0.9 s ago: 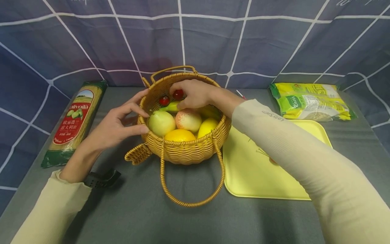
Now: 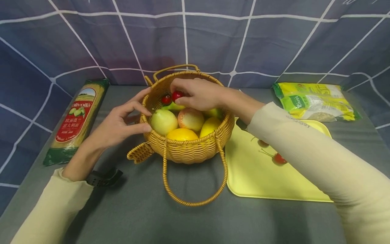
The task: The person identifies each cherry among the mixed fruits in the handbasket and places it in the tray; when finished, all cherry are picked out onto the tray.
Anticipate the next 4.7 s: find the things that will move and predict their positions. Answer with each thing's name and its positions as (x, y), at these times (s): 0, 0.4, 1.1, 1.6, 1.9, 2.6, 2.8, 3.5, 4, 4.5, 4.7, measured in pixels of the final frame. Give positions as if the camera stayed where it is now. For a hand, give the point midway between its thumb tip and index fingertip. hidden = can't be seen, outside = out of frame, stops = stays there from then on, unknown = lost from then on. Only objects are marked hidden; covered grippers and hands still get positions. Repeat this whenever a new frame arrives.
red cherry: (177, 96) (188, 94) (248, 103) (272, 135) (268, 152) (264, 153) (264, 153) (264, 149) stops
right hand: (171, 98) (182, 96) (241, 106) (268, 136) (263, 155) (261, 158) (260, 158) (263, 149) (238, 107) (176, 89) (168, 96)

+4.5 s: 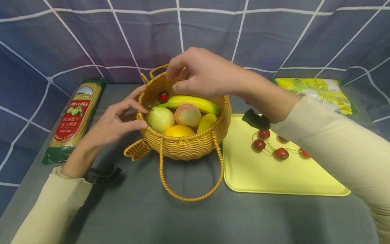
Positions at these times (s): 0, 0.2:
right hand: (171, 86) (163, 93)

